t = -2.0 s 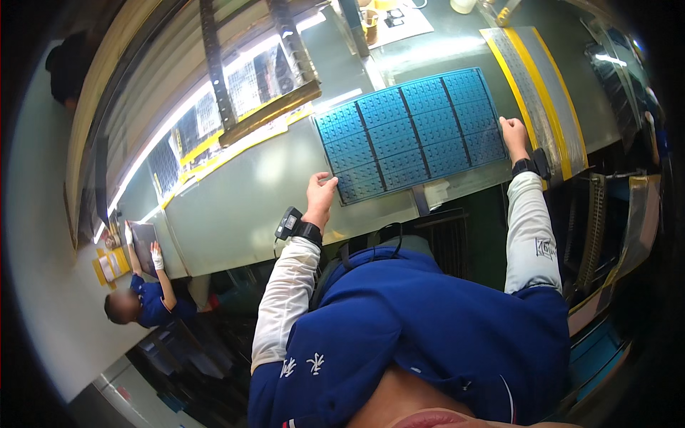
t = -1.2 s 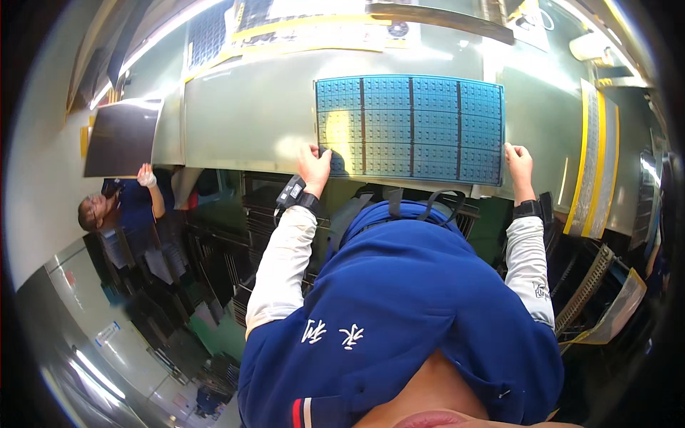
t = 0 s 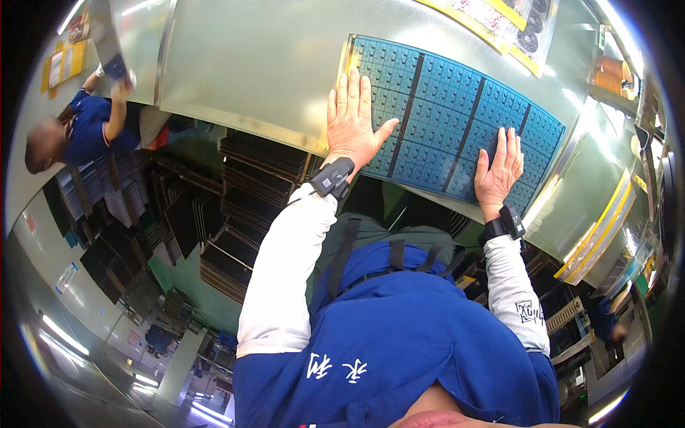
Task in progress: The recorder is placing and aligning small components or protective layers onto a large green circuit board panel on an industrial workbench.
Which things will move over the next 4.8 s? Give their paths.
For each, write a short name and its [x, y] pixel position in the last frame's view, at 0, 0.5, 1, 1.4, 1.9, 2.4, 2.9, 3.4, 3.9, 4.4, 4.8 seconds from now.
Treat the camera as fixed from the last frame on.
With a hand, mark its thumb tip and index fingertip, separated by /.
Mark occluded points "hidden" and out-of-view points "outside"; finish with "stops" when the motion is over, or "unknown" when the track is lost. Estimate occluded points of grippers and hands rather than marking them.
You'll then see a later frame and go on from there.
left hand: [396, 123]/[363, 77] [394, 89]/[358, 46] [386, 75]/[354, 38] [380, 74]/[353, 42] [377, 71]/[353, 39] stops

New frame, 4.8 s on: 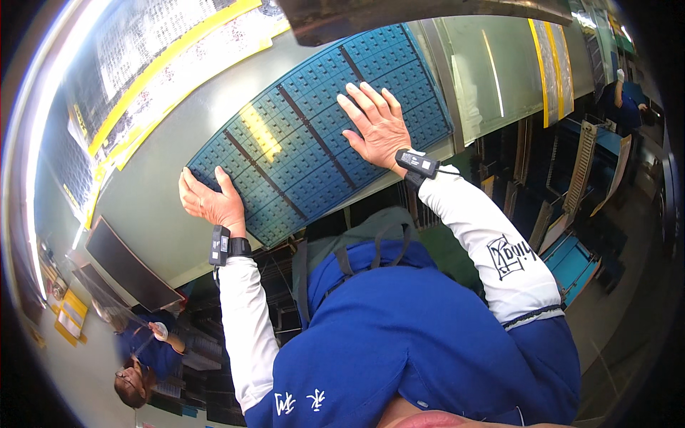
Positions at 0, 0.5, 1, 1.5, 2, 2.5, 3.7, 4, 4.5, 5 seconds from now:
left hand: [219, 168]/[185, 168] [219, 169]/[184, 169] [216, 169]/[182, 167] [210, 170]/[180, 169] [321, 142]/[295, 118] [322, 140]/[298, 116] [320, 141]/[297, 116] [322, 139]/[299, 113] [323, 138]/[301, 111] unknown
right hand: [347, 133]/[340, 99] [346, 136]/[339, 101] [344, 134]/[339, 99] [341, 136]/[337, 101] [340, 135]/[335, 101] [342, 137]/[337, 102] [371, 62]/[382, 31] [386, 73]/[391, 43] [420, 105]/[425, 73] [436, 134]/[447, 107]

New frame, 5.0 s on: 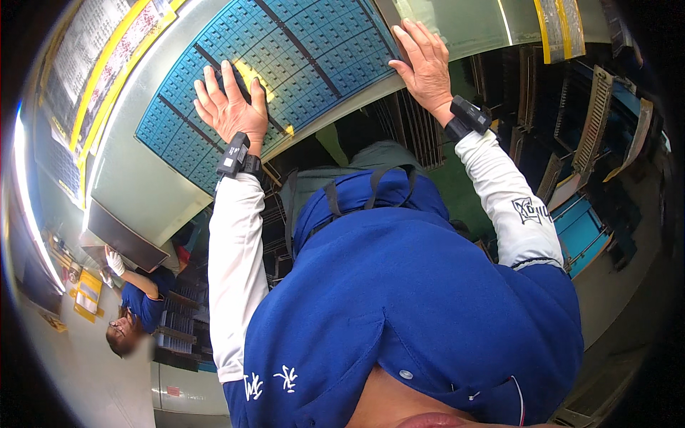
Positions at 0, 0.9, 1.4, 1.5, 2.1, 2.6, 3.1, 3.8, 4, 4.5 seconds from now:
blue circuit board panel with clear film: [262, 80] [262, 80] [262, 80] [262, 80] [262, 81] [262, 80] [255, 74] [254, 68] stops
right hand: [391, 62]/[398, 29] [398, 66]/[411, 67] [397, 67]/[412, 67] [397, 68]/[412, 67] [399, 67]/[409, 65] [383, 77]/[388, 77] [361, 92]/[371, 83] [377, 82]/[368, 88] [381, 79]/[374, 84] [394, 67]/[394, 71]

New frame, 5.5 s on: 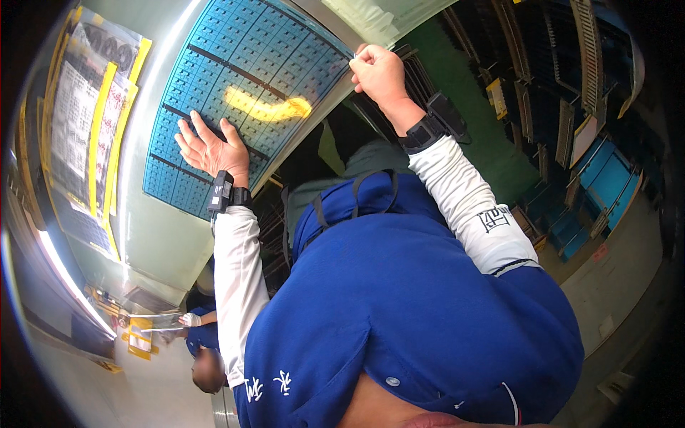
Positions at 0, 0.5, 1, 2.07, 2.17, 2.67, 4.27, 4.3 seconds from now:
right hand: [352, 62]/[355, 69] [355, 61]/[365, 66] [353, 62]/[366, 65] [357, 63]/[369, 63] stops

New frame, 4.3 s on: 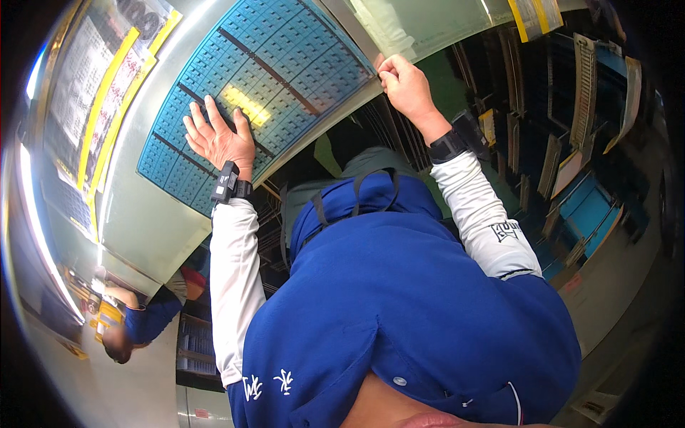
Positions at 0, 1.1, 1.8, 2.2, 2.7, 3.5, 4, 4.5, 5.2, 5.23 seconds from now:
blue circuit board panel with clear film: [245, 101] [246, 93] [246, 113] [247, 100] [254, 97] [249, 102] [245, 99] [246, 99] [273, 84] [276, 83]
left hand: [239, 111]/[209, 97] [237, 110]/[207, 95] [369, 102]/[354, 68] [371, 104]/[353, 68] [372, 105]/[357, 68] [353, 96]/[349, 71] [352, 96]/[349, 73] [348, 89]/[349, 77] [351, 84]/[356, 75] [351, 84]/[357, 75]
right hand: [379, 74]/[382, 73] [364, 75]/[380, 76] [364, 66]/[390, 65] [369, 59]/[398, 61] [392, 56]/[395, 55] [382, 67]/[380, 66] [378, 73]/[376, 71] [383, 71]/[380, 67] [382, 77]/[380, 73] [382, 77]/[381, 73]

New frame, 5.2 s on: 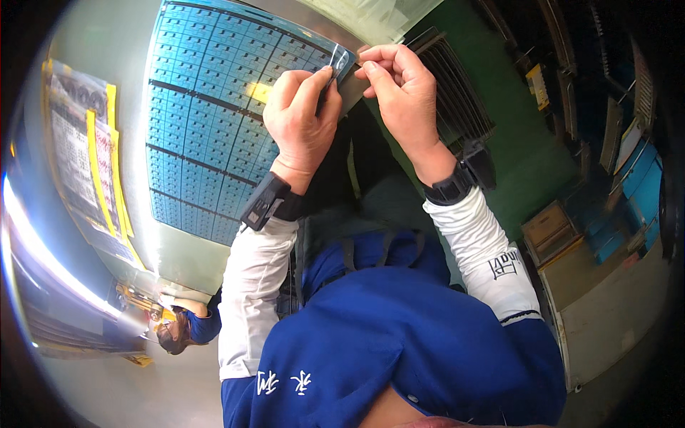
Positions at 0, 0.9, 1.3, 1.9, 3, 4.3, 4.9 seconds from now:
blue circuit board panel with clear film: [226, 121] [240, 112] [241, 107] [248, 102] [256, 77] [282, 58] [279, 57]
left hand: [328, 84]/[329, 71] [327, 88]/[334, 72] [325, 87]/[337, 66] [329, 85]/[339, 64] [329, 86]/[338, 67] [317, 93]/[335, 72] [319, 95]/[333, 73]
right hand: [367, 63]/[363, 58] [369, 68]/[356, 59] [367, 69]/[354, 61] [368, 72]/[354, 64] [346, 110]/[360, 62] [367, 97]/[356, 73] [371, 92]/[361, 72]

